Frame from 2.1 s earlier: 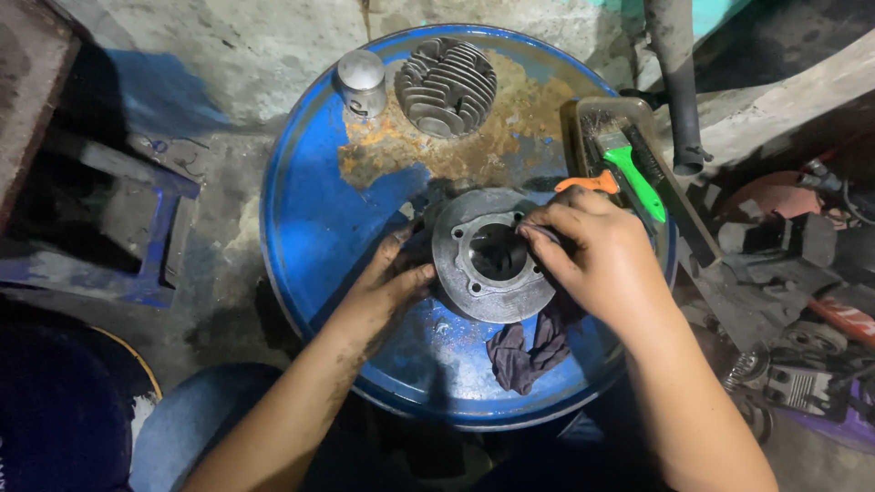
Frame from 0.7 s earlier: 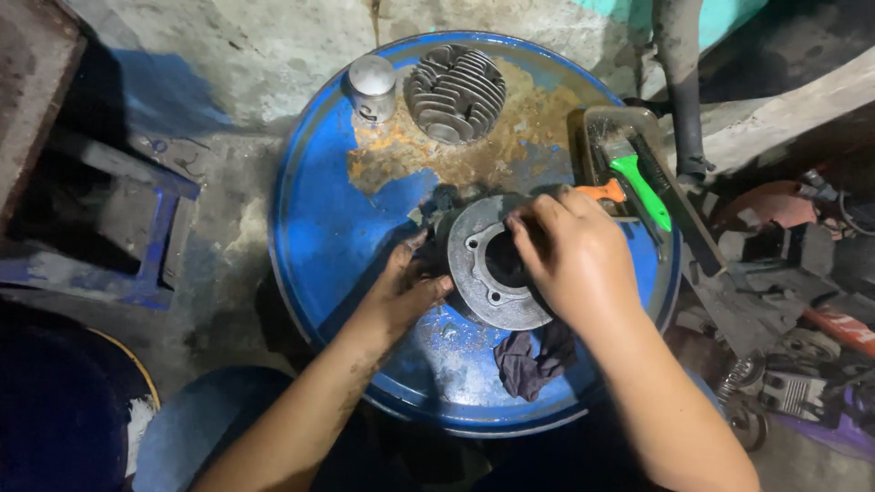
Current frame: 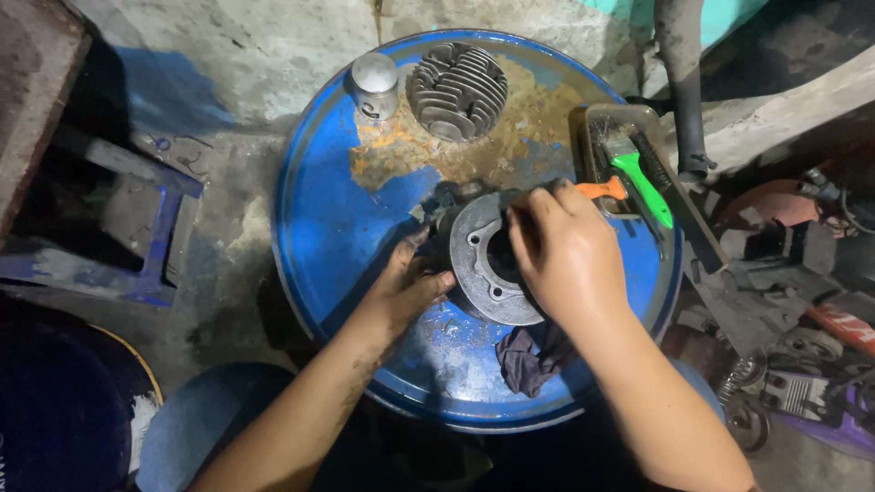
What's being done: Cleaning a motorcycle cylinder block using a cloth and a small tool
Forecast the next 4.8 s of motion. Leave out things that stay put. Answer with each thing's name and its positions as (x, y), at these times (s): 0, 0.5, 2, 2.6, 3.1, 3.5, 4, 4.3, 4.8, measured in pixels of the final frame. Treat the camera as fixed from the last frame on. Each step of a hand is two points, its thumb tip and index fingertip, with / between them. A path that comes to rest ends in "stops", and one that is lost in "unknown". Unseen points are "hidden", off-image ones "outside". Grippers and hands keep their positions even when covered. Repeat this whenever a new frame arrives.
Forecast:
right hand: (513, 219)/(519, 210) (504, 231)/(501, 222) (504, 261)/(488, 235) (507, 261)/(486, 232) (537, 268)/(524, 226) (552, 286)/(534, 244) (546, 299)/(530, 265) (526, 296)/(525, 278) (516, 278)/(503, 267)

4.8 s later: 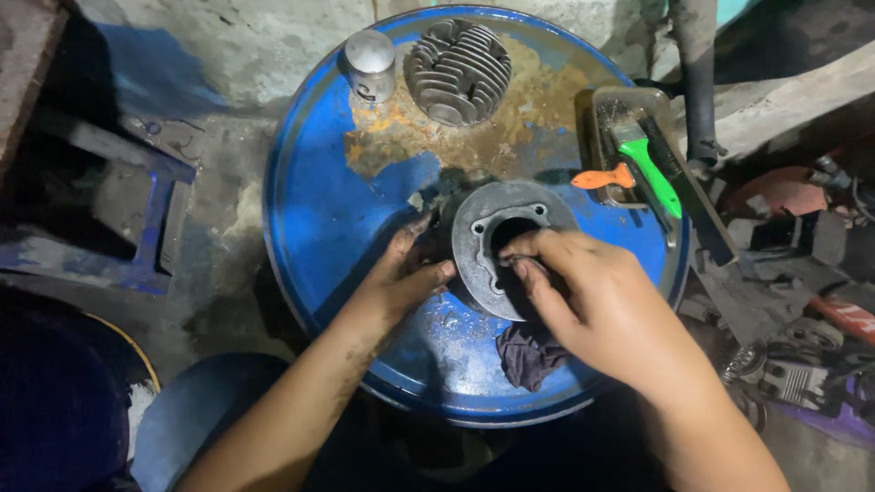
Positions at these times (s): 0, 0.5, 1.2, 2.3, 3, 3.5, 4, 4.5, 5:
right hand: (522, 271)/(507, 259) (517, 310)/(509, 288) (521, 326)/(508, 308) (471, 282)/(466, 267) (479, 279)/(467, 264) (480, 292)/(466, 281) (482, 306)/(474, 291) (478, 287)/(466, 281) (475, 282)/(468, 264)

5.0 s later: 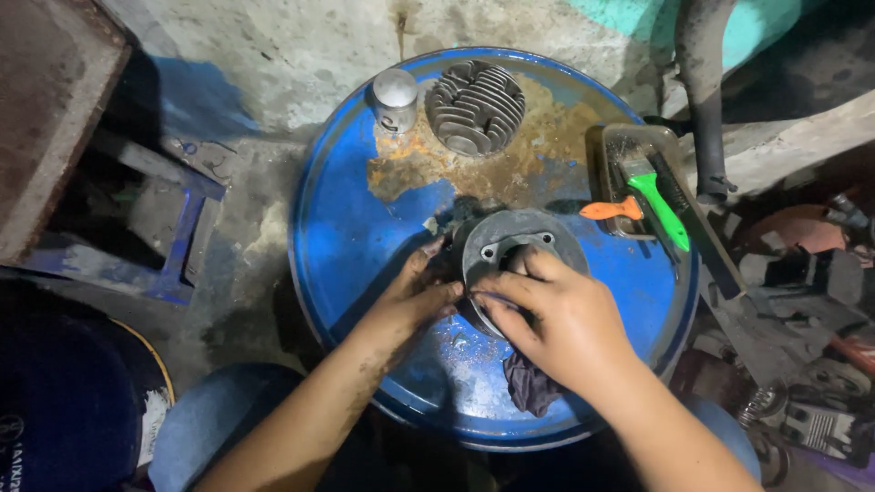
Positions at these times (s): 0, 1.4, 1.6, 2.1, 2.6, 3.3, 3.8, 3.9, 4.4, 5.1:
dark purple cloth: (532, 374) (532, 372) (529, 372) (555, 359) (576, 350) (565, 355) (576, 354) (574, 352) (575, 354) (568, 353)
left hand: (459, 289)/(453, 239) (447, 262)/(456, 225) (444, 261)/(455, 225) (444, 254)/(439, 237) (436, 252)/(426, 240) (439, 247)/(441, 207) (470, 195)/(461, 189) (450, 202)/(447, 181) (470, 226)/(476, 202) (450, 196)/(440, 189)
right hand: (484, 303)/(478, 286) (488, 306)/(477, 295) (485, 319)/(472, 308) (556, 284)/(552, 268) (602, 278)/(594, 270) (600, 307)/(594, 301) (611, 296)/(603, 293) (613, 297)/(607, 291) (590, 297)/(583, 290) (600, 326)/(594, 320)

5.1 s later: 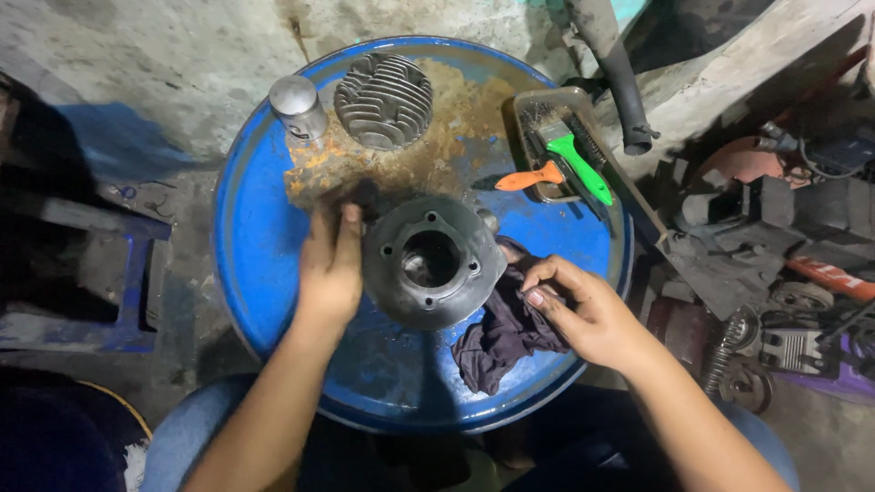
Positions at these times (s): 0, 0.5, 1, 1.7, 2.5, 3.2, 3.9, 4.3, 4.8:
dark purple cloth: (506, 327) (505, 329) (496, 333) (495, 338) stops
left hand: (353, 194)/(351, 189) (397, 252)/(357, 200) (435, 356)/(369, 222) (437, 343)/(357, 216) (433, 337)/(371, 221) stops
right hand: (531, 295)/(526, 289) (514, 289)/(513, 285) (503, 287)/(503, 271) (504, 287)/(504, 275) (505, 283)/(506, 271) (510, 280)/(509, 272) (516, 281)/(520, 276) (505, 298)/(515, 296) (498, 312)/(503, 305)

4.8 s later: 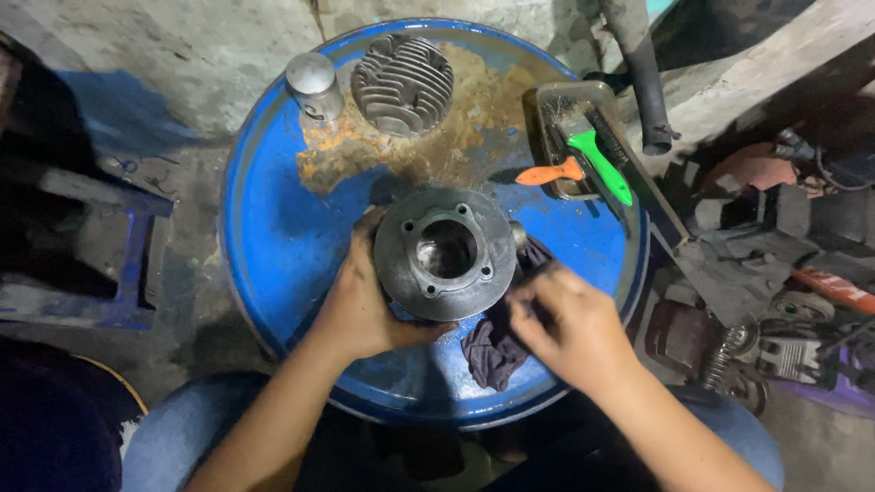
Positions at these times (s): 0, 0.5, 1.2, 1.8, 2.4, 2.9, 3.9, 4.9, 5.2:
left hand: (447, 327)/(384, 211) (436, 325)/(386, 200) (436, 325)/(397, 204) (435, 328)/(397, 206) (432, 330)/(394, 206) (430, 330)/(392, 204) (426, 324)/(394, 196) (422, 322)/(394, 194) (418, 321)/(391, 196)
right hand: (512, 309)/(516, 302) (519, 273)/(524, 272) (519, 265)/(523, 256) (517, 273)/(517, 260) (519, 241)/(516, 226) (516, 256)/(512, 244) (531, 239)/(533, 233) (534, 255)/(505, 227) (530, 273)/(517, 247)

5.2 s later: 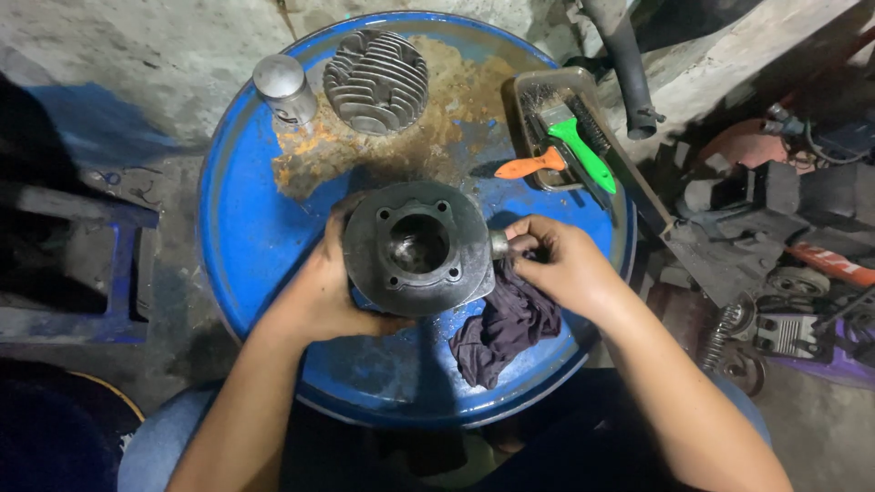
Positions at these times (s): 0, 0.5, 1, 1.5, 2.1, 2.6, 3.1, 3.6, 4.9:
dark purple cloth: (503, 320) (502, 320) (500, 324) (504, 315) (505, 300) (499, 313) (500, 316) (499, 319) (489, 320)
left hand: (403, 323)/(367, 198) (406, 325)/(368, 203) (409, 326)/(368, 204) (411, 325)/(370, 199) (390, 318)/(365, 190) (378, 315)/(364, 202) (373, 305)/(365, 211) stops
right hand: (516, 267)/(503, 241) (523, 276)/(524, 247) (502, 271)/(511, 263) (523, 250)/(525, 239) (531, 223)/(528, 206) (484, 220)/(475, 208) (497, 266)/(491, 253) (491, 234)/(487, 224) (485, 297)/(493, 297)

